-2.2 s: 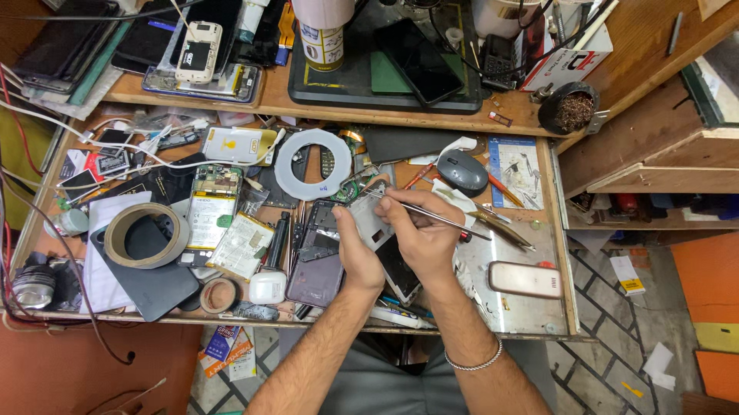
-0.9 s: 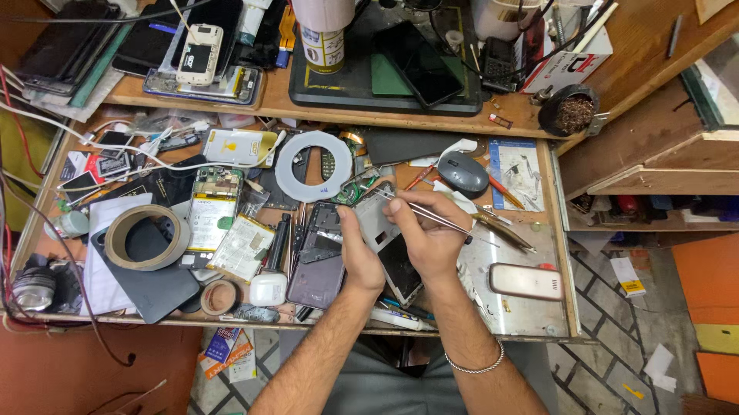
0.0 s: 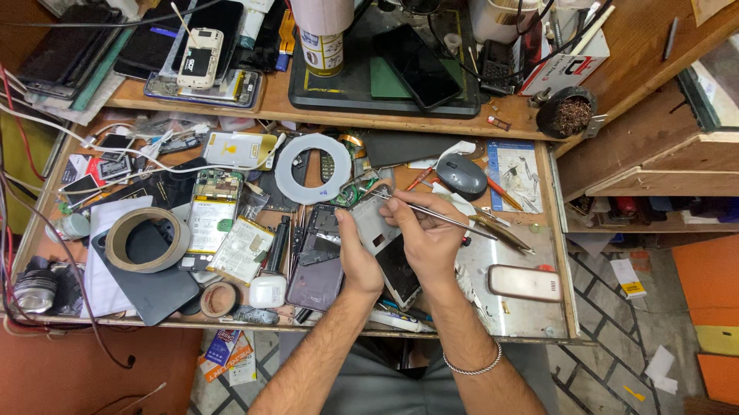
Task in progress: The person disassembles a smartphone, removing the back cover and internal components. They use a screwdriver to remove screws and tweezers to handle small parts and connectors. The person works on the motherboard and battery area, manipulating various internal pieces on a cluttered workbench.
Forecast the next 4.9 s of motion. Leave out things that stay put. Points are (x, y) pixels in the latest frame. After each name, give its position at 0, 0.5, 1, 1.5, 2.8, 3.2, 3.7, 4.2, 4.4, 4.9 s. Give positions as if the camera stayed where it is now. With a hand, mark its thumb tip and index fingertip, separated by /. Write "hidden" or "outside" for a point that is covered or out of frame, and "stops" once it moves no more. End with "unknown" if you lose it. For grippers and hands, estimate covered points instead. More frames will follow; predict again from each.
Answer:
metal tweezers: (424, 211) (428, 209) (424, 210) (423, 210) (419, 209) (421, 208) (423, 211) (424, 211) (421, 204) (468, 228)
left hand: (338, 215)/(375, 196) (337, 215)/(374, 195) (339, 213)/(375, 194) (339, 213)/(376, 192) (338, 214)/(374, 193) (336, 216)/(374, 199) (334, 216)/(371, 197) (332, 214)/(370, 198) (332, 214)/(369, 197) (329, 211)/(378, 179)
right hand: (395, 201)/(396, 193) (399, 200)/(400, 191) (397, 203)/(399, 195) (397, 202)/(398, 194) (396, 201)/(398, 193) (394, 200)/(394, 192) (394, 200)/(393, 193) (393, 199)/(393, 193) (398, 196)/(399, 189) (440, 198)/(435, 182)

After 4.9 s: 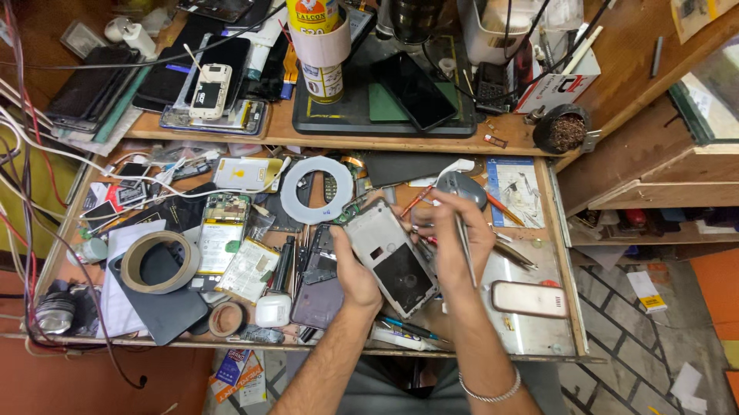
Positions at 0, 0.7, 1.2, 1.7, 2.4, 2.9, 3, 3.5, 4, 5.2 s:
silver and black smartphone frame: (388, 256) (434, 261) (404, 233) (414, 222) (424, 219) (428, 225) (428, 226) (427, 225) stops
metal tweezers: (463, 239) (486, 244) (442, 239) (434, 243) (445, 236) (446, 246) (446, 247) (446, 251) (441, 256) (435, 264)
left hand: (329, 225)/(376, 194) (407, 246)/(417, 226) (386, 235)/(392, 205) (389, 227)/(396, 199) (406, 232)/(414, 205) (406, 235)/(414, 206) (406, 236)/(414, 206) (406, 237)/(415, 209) (399, 241)/(412, 209) (401, 234)/(411, 208)
right hand: (435, 210)/(430, 195) (442, 232)/(441, 218) (416, 232)/(411, 203) (405, 237)/(407, 221) (404, 234)/(402, 224) (402, 238)/(402, 228) (403, 238)/(402, 228) (402, 240)/(402, 230) (399, 243)/(400, 233) (395, 243)/(396, 234)

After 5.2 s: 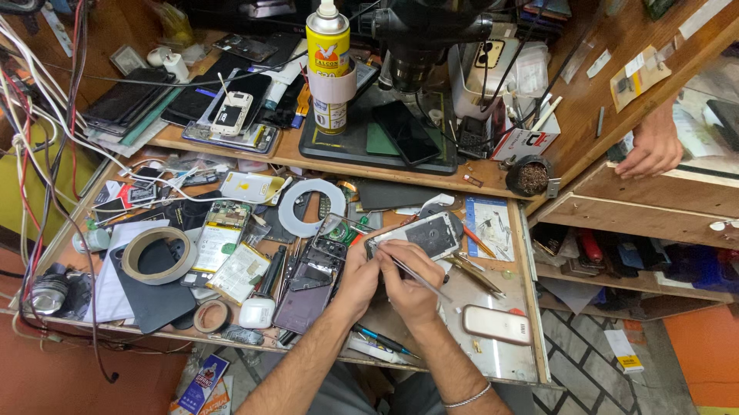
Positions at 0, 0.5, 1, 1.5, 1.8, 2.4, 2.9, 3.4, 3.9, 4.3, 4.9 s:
metal tweezers: (416, 274) (419, 271) (415, 266) (421, 266) (425, 264) (427, 266) (424, 258) (433, 264) stops
right hand: (383, 254)/(384, 246) (386, 250)/(389, 242) (388, 250)/(389, 242) (392, 248)/(394, 240) (392, 247)/(394, 241) (398, 248)/(401, 240) (397, 248)/(399, 239) (398, 249)/(401, 240) (397, 249)/(400, 241) (400, 246)/(402, 238) (404, 248)/(406, 239)

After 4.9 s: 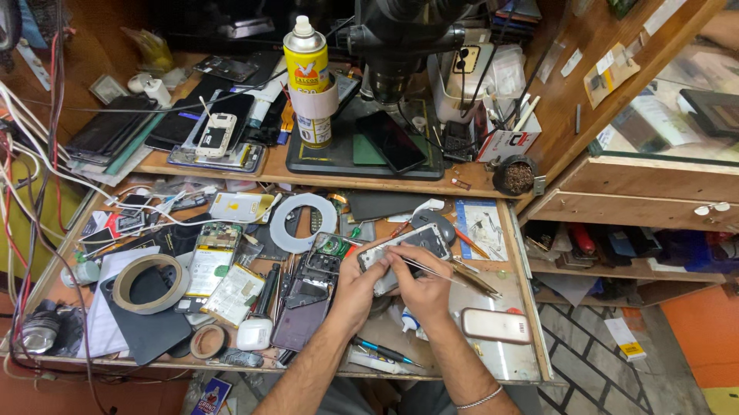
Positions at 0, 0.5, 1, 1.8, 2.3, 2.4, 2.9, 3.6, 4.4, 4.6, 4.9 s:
silver and black smartphone frame: (403, 255) (403, 254) (401, 254) (403, 268) (392, 264) (388, 269) (390, 257) (388, 254) (398, 255) stops
metal tweezers: (425, 269) (431, 267) (428, 265) (414, 268) (441, 267) (434, 265) (441, 249) (434, 264) stops
left hand: (385, 260)/(389, 240) (386, 261)/(392, 240) (387, 260)/(391, 241) (395, 274)/(397, 249) (379, 259)/(383, 242) stops
right hand: (392, 256)/(393, 247) (399, 251)/(399, 243) (399, 253)/(399, 245) (402, 257)/(412, 243) (423, 247)/(418, 223) (410, 249)/(405, 231) (403, 247)/(400, 235) (395, 257)/(397, 244) stops

